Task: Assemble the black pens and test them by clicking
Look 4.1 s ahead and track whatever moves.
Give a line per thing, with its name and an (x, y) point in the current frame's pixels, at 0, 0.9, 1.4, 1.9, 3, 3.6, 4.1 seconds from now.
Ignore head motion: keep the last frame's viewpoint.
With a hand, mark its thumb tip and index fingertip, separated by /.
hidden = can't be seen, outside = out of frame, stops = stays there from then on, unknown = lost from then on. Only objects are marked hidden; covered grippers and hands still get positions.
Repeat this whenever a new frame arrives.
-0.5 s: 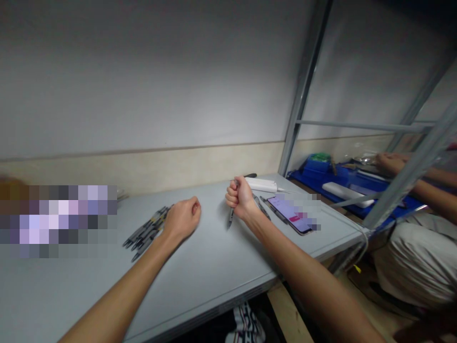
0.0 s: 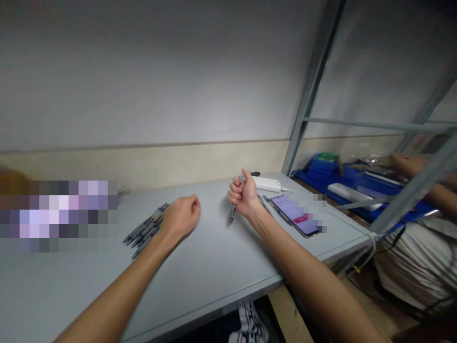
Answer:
black click pen: (235, 202) (249, 208) stops
left hand: (199, 204)/(199, 208) (181, 214)/(184, 210) (181, 214)/(184, 212) (175, 221)/(184, 214) (212, 216)/(210, 217) (206, 211)/(207, 213) (211, 214)/(210, 213)
right hand: (240, 173)/(242, 183) (241, 197)/(241, 198) (221, 216)/(219, 211) (214, 227)/(211, 225) (229, 199)/(229, 205) (216, 213)/(223, 216) (218, 204)/(222, 207)

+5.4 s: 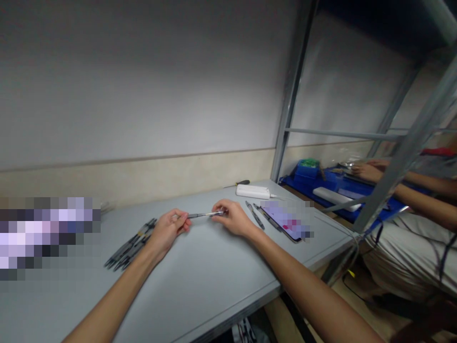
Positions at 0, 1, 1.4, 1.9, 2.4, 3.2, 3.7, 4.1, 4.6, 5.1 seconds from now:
black click pen: (203, 215) (198, 215) (193, 209) (193, 210) (194, 209) (200, 209) (203, 209) (202, 211) (202, 213) (200, 216)
left hand: (193, 215)/(188, 219) (183, 208)/(179, 229) (173, 205)/(171, 223) (172, 207)/(169, 222) (174, 206)/(171, 223) (189, 210)/(186, 212) (190, 211)/(187, 213) (191, 213)/(188, 215) (190, 212)/(186, 217) (191, 215)/(186, 220)
right hand: (212, 218)/(211, 213) (215, 214)/(212, 209) (220, 206)/(217, 200) (222, 203)/(220, 202) (221, 204)/(220, 203) (216, 202)/(213, 201) (218, 198)/(217, 212) (215, 208)/(214, 207) (214, 211)/(212, 207) (212, 212)/(214, 220)

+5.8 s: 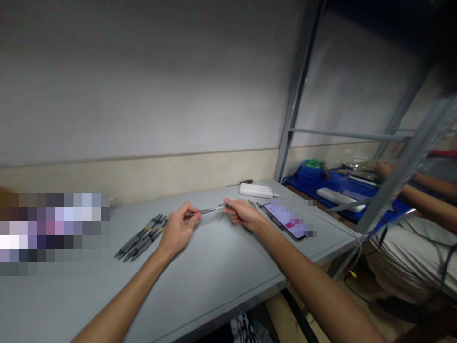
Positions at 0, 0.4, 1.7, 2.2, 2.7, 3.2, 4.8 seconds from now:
black click pen: (210, 211) (244, 205) (238, 214) (239, 211) (241, 215) (241, 215) hidden
black click pen: hidden hidden hidden hidden (206, 226) (206, 218) (217, 216)
left hand: (200, 215)/(199, 216) (214, 227)/(210, 218) (186, 224)/(190, 224) (168, 224)/(174, 222) (201, 223)/(203, 219) (201, 219)/(201, 222) (211, 217)/(212, 221)
right hand: (223, 199)/(224, 211) (244, 184)/(240, 188) (231, 196)/(230, 196) (230, 207)/(229, 207) (209, 233)/(205, 222) (211, 228)/(208, 216) (216, 209)/(222, 214)

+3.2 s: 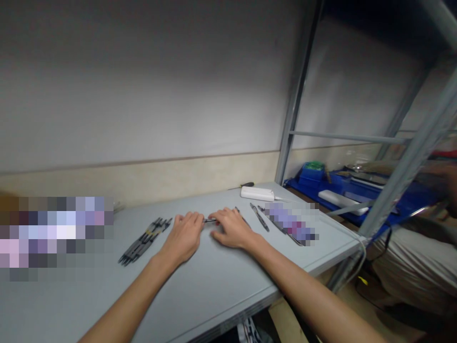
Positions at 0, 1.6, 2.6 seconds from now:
black click pen: (208, 221) (219, 219) (214, 222)
left hand: (203, 223)/(203, 226) (213, 221)/(214, 224) (213, 219)/(209, 234)
right hand: (213, 232)/(210, 219) (218, 213)/(224, 218) (215, 211)/(220, 218)

